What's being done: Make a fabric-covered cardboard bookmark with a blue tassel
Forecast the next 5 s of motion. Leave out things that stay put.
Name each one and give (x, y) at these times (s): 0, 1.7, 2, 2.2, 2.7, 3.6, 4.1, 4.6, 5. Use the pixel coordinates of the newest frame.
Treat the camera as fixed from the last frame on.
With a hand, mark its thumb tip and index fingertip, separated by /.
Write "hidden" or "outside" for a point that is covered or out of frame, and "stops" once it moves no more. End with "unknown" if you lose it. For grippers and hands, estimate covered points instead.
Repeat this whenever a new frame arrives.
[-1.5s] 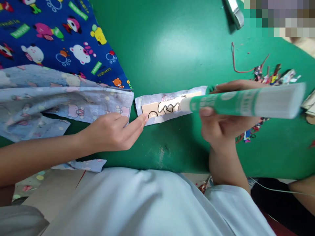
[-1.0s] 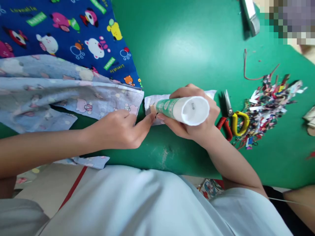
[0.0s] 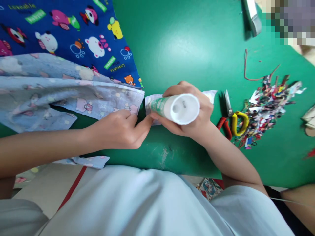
green and white glue tube: (170, 108) hidden hidden (297, 55) (273, 58) (268, 61) stops
fabric strip with cardboard bookmark insert: (152, 107) (152, 107) (152, 107) (152, 107) (152, 107) (193, 107) stops
left hand: (145, 123)/(146, 120) (145, 124)/(144, 123) (146, 125)/(150, 125) (150, 122)/(158, 117) (154, 120)/(162, 96) (157, 107)/(162, 104) (155, 113)/(166, 108) (155, 118)/(168, 112) (149, 115)/(165, 112)

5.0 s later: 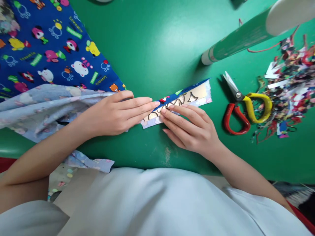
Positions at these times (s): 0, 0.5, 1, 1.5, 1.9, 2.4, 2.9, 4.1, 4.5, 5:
fabric strip with cardboard bookmark insert: (176, 102) (176, 103) (178, 101) (178, 101) (176, 101) (177, 103) (175, 102) (175, 104) (161, 128) (153, 98)
left hand: (139, 116)/(154, 111) (153, 117)/(166, 100) (160, 121)/(176, 100) (167, 115)/(182, 98) (179, 111)/(197, 85) (187, 119)/(202, 93) (179, 119)/(205, 88) (155, 115)/(143, 113) (169, 143)/(135, 141) (188, 140)/(168, 141)
right hand: (163, 128)/(161, 117) (170, 131)/(163, 120) (172, 130)/(166, 117) (173, 131)/(169, 118) (178, 128)/(176, 113) (181, 129)/(177, 112) (181, 130)/(176, 113) (176, 130)/(173, 116) (178, 135)/(175, 128) (169, 148)/(178, 140)

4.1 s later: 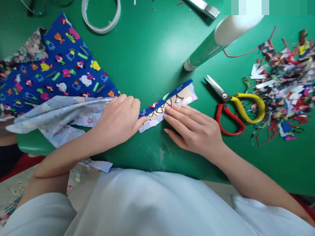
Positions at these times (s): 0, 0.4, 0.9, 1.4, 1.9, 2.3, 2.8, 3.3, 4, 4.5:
fabric strip with cardboard bookmark insert: (166, 106) (151, 127) (143, 101) (142, 118) (150, 124) (153, 126) (163, 125) (172, 123) (176, 122) (182, 121)
left hand: (147, 116)/(136, 114) (152, 138)/(124, 136) (168, 135)/(156, 138) (162, 133)/(145, 144) (163, 135)/(143, 145) (161, 133)/(143, 147) (156, 125)/(144, 147) (156, 124)/(142, 144) (146, 123)/(134, 142) (148, 121)/(134, 138)
right hand: (167, 130)/(161, 116) (167, 133)/(161, 126) (155, 144)/(166, 138) (164, 141)/(171, 149) (166, 137)/(171, 146) (167, 137)/(175, 147) (166, 142)/(168, 141) (176, 133)/(171, 144) (181, 130)/(173, 143) (185, 128)/(181, 142)

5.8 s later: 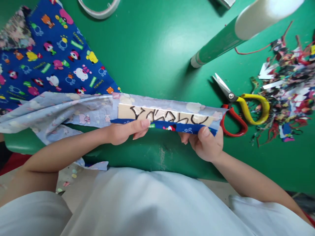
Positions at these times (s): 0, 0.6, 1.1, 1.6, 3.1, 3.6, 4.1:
fabric strip with cardboard bookmark insert: (166, 116) (175, 105) (176, 103) (161, 111) (160, 105) stops
left hand: (150, 120)/(131, 136) (126, 92)/(126, 120) (127, 97)/(128, 120) (163, 126)/(154, 134) (156, 117)/(152, 101) (156, 126)/(164, 93) (163, 128)/(161, 87)
right hand: (201, 127)/(184, 141) (207, 121)/(193, 141) (208, 119)/(194, 139) (186, 129)/(177, 145) (174, 127)/(181, 115) (189, 97)/(220, 66) (196, 56)/(219, 38)

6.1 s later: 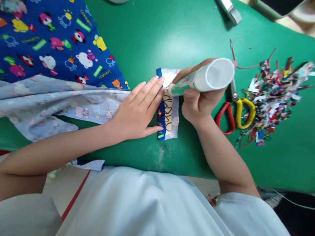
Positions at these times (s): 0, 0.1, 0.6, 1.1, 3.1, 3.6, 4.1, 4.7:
green and white glue tube: (199, 80) (200, 82) (195, 105) (197, 111) (202, 149) (217, 141) (234, 132) (194, 126)
right hand: (178, 96)/(187, 63) (176, 97)/(186, 66) (179, 118)/(180, 97) (181, 123)/(179, 104) (178, 146)/(187, 135) unknown

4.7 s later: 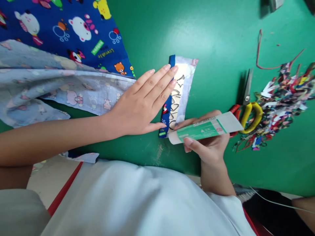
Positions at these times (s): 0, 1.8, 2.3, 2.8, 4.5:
green and white glue tube: (206, 128) hidden hidden (199, 143) (236, 58)

